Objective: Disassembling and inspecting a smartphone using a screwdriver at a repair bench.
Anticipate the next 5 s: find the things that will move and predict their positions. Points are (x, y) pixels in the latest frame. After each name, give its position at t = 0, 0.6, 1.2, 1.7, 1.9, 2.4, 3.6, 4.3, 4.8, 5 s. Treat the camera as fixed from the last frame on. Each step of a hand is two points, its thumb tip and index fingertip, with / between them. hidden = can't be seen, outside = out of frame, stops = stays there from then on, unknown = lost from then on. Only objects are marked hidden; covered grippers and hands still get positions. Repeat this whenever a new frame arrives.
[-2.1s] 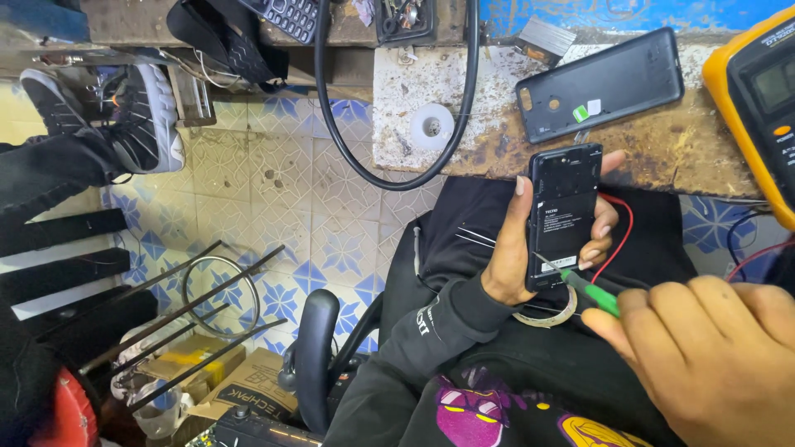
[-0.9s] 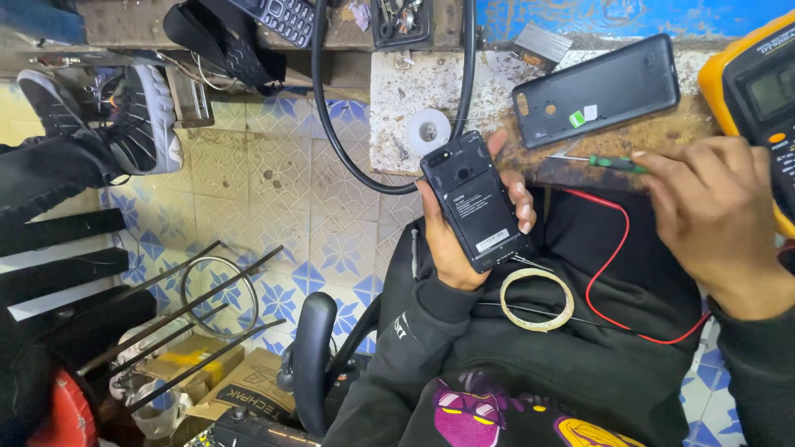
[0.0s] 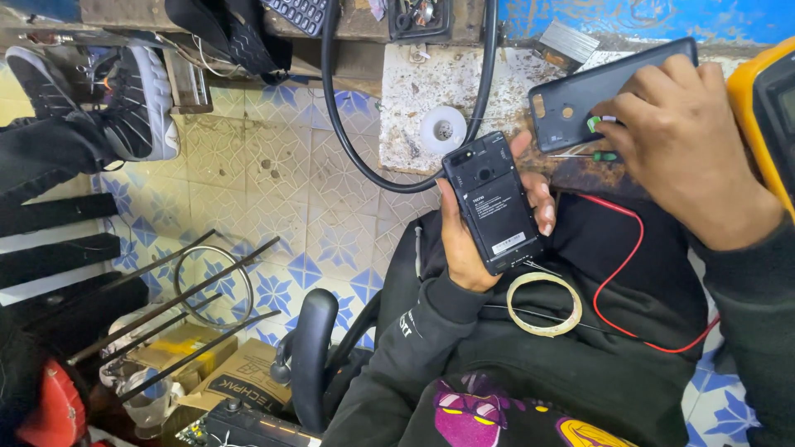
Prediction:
black smartphone without back cover: (492, 204) (509, 211) (546, 269) (548, 290) (553, 292) (554, 291) (528, 287) (523, 290) (535, 334) (527, 296)
green SIM card: (594, 123) (597, 150) (604, 240) (602, 268) (603, 266) (599, 264) (532, 251) (529, 250) (552, 292) (545, 257)
left hand: (439, 184)/(525, 136) (526, 200)/(548, 156) (568, 254)/(583, 242) (574, 262)/(576, 264) (591, 269)/(596, 260) (588, 260)/(591, 256) (522, 249)/(525, 247) (523, 247)/(526, 240) (549, 287)/(549, 283) (539, 250)/(539, 246)
right hand: (606, 129)/(614, 116) (600, 151)/(609, 141) (609, 235)/(605, 229) (603, 269)/(602, 255) (602, 266)/(607, 253) (599, 263)/(596, 254) (569, 258)/(566, 242) (549, 255)/(550, 252) (575, 304)/(571, 292) (575, 259)/(576, 232)

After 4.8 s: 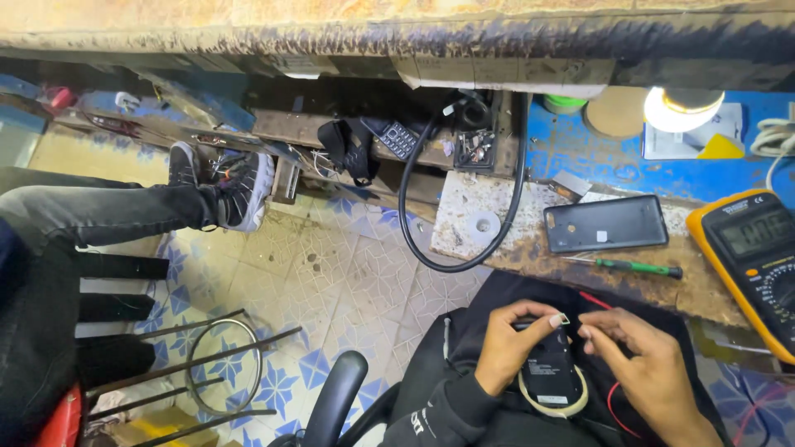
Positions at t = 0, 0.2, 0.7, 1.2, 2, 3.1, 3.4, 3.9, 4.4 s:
black smartphone without back cover: (547, 364) (538, 324) (534, 311) (535, 311) (538, 310) stops
green SIM card: (563, 319) (555, 281) (554, 266) (555, 266) (557, 270) (556, 269) (554, 266) (555, 264) (553, 259)
left hand: (559, 318)/(559, 315) (550, 280)/(549, 278) (548, 267)/(549, 265) (549, 268)/(552, 267) (554, 272)/(552, 270) (553, 268)/(550, 268) (549, 267)/(547, 265) (551, 265)/(549, 265) (553, 261)/(547, 257)
right hand: (584, 334)/(580, 323) (583, 289)/(583, 264) (564, 271)/(563, 266) (559, 266)/(560, 263) (563, 273)/(566, 270) (560, 271)/(564, 275) (558, 270)/(558, 267) (558, 266)/(559, 270) (561, 258)/(555, 260)

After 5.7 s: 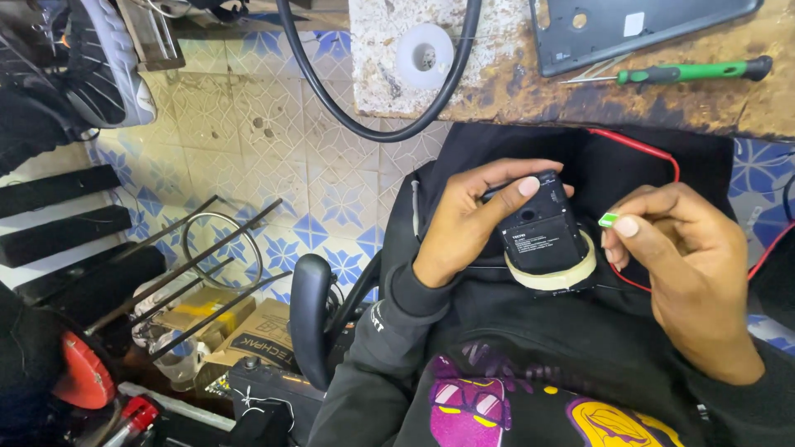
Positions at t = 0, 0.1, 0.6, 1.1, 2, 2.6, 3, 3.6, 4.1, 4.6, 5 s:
black smartphone without back cover: (538, 226) (538, 227) (536, 228) (527, 205) (587, 195) (569, 169) (572, 169) (574, 167) (581, 172) (594, 182) (595, 189)
green SIM card: (607, 220) (604, 223) (602, 225) (595, 263) (694, 227) (571, 246) (567, 243) (565, 237) (564, 249) (566, 253) (568, 257)
left hand: (537, 185)/(560, 168) (536, 187)/(559, 170) (533, 188)/(559, 171) (471, 171)/(490, 146) (544, 247)/(527, 240) (515, 222)/(520, 218) (520, 222)/(524, 217) (524, 221)/(528, 211) (523, 218)/(531, 212) (537, 224)/(546, 213) (544, 229)/(552, 222)
right hand: (619, 218)/(617, 225) (616, 221)/(615, 229) (611, 223)/(612, 230) (606, 264)/(605, 263) (712, 230)/(697, 231) (582, 246)/(585, 260) (575, 240)/(585, 255) (573, 237)/(583, 248) (571, 252)/(581, 260) (566, 254)/(575, 241) (582, 248)/(596, 236)

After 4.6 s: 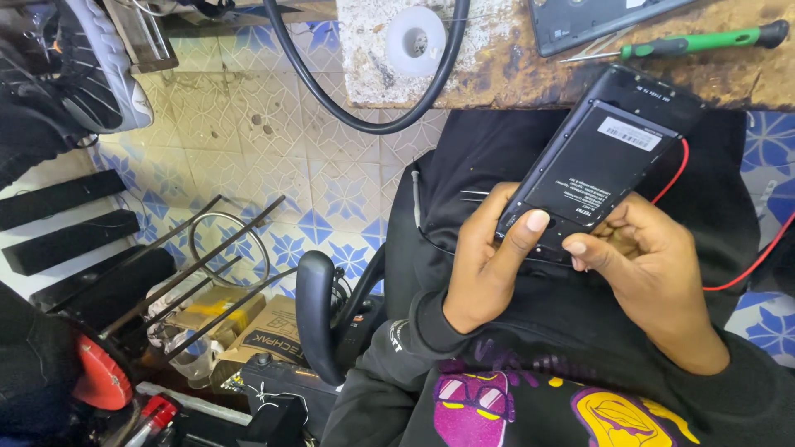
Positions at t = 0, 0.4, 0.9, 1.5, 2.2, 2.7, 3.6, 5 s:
black smartphone without back cover: (596, 165) (597, 173) (564, 171) (494, 196) (490, 196) (490, 196) (508, 203) (530, 223)
green SIM card: (570, 241) (572, 245) (491, 204) (448, 177) (445, 175) (447, 174) (469, 183) (497, 188)
white SIM card: (636, 3) (636, 3) (636, 3) (636, 3) outside (623, 0) (559, 152) hidden
left hand: (538, 213)/(547, 201) (545, 218)/(553, 210) (523, 228)/(517, 200) (487, 187)/(501, 155) (483, 185)/(501, 157) (484, 184)/(501, 156) (504, 192)/(515, 174) (531, 208)/(542, 183)
right hand: (570, 242)/(580, 227) (587, 234)/(601, 221) (617, 218)/(606, 193) outside (642, 6)/outside outside (565, 154)/(574, 134) (566, 184)/(570, 133)

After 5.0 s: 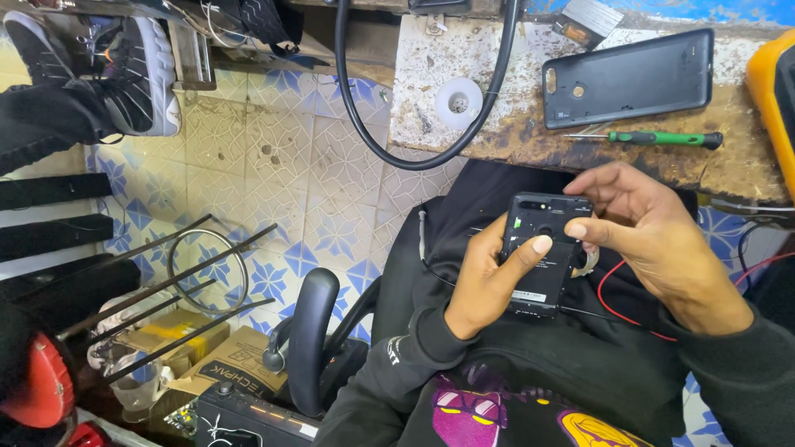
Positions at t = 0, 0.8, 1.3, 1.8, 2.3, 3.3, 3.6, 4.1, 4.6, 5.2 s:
black smartphone without back cover: (542, 253) (528, 247) (534, 254) (544, 262) (553, 265) (546, 267) (554, 255) (539, 230) (541, 231) (547, 232)
green SIM card: (517, 222) (501, 213) (513, 217) (527, 225) (540, 233) (531, 231) (527, 221) (504, 204) (506, 204) (511, 205)
white SIM card: hidden (561, 211) (573, 221) (585, 237) hidden hidden (592, 223) (563, 184) (566, 184) (571, 185)
tiny black memory card: (563, 115) hidden hidden (612, 206) (585, 212) (573, 208) (569, 207) (533, 178) (536, 178) (541, 179)
left hand: (545, 239)/(552, 224) (531, 229)/(539, 221) (538, 239)/(544, 224) (545, 249)/(552, 236) (561, 256)/(566, 226) (551, 250)/(559, 225) (552, 241)/(555, 224) (531, 222)/(548, 198) (538, 225)/(550, 198) (540, 226)/(551, 198)
right hand: (569, 228)/(573, 191) (567, 125)/(564, 106) (573, 118)/(572, 114) (617, 209)/(626, 200) (586, 214)/(592, 212) (587, 230)/(574, 217) (621, 228)/(626, 201) (573, 275)/(559, 247) (575, 278)/(567, 257) (603, 267)/(571, 263)

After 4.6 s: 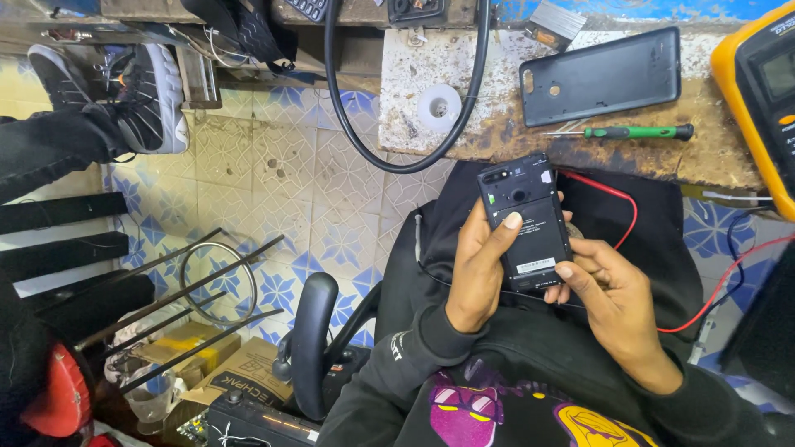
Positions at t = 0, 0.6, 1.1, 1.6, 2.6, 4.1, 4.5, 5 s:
black smartphone without back cover: (525, 223) (530, 224) (530, 224) (546, 234) (574, 246) (530, 245) (553, 247) (549, 257)
green SIM card: (491, 199) (495, 199) (496, 201) (514, 208) hidden hidden (502, 266) (505, 286)
white SIM card: (545, 176) (549, 176) (551, 178) (571, 186) hidden hidden (501, 216) hidden
tiny black memory card: (518, 173) (521, 173) (523, 174) (543, 182) hidden hidden hidden hidden
left hand: (517, 215)/(530, 190) (519, 216)/(532, 190) (519, 217)/(534, 191) (542, 228)/(550, 199) (573, 248)/(543, 188) (514, 257)/(520, 168) (481, 208)/(534, 206) (523, 243)/(544, 224)
right hand: (563, 269)/(555, 249) (586, 255)/(558, 254) (573, 260)/(561, 251) (577, 256)/(574, 258) (560, 283)/(549, 270) (533, 302)/(545, 230) (570, 289)/(566, 219) (574, 297)/(558, 221)

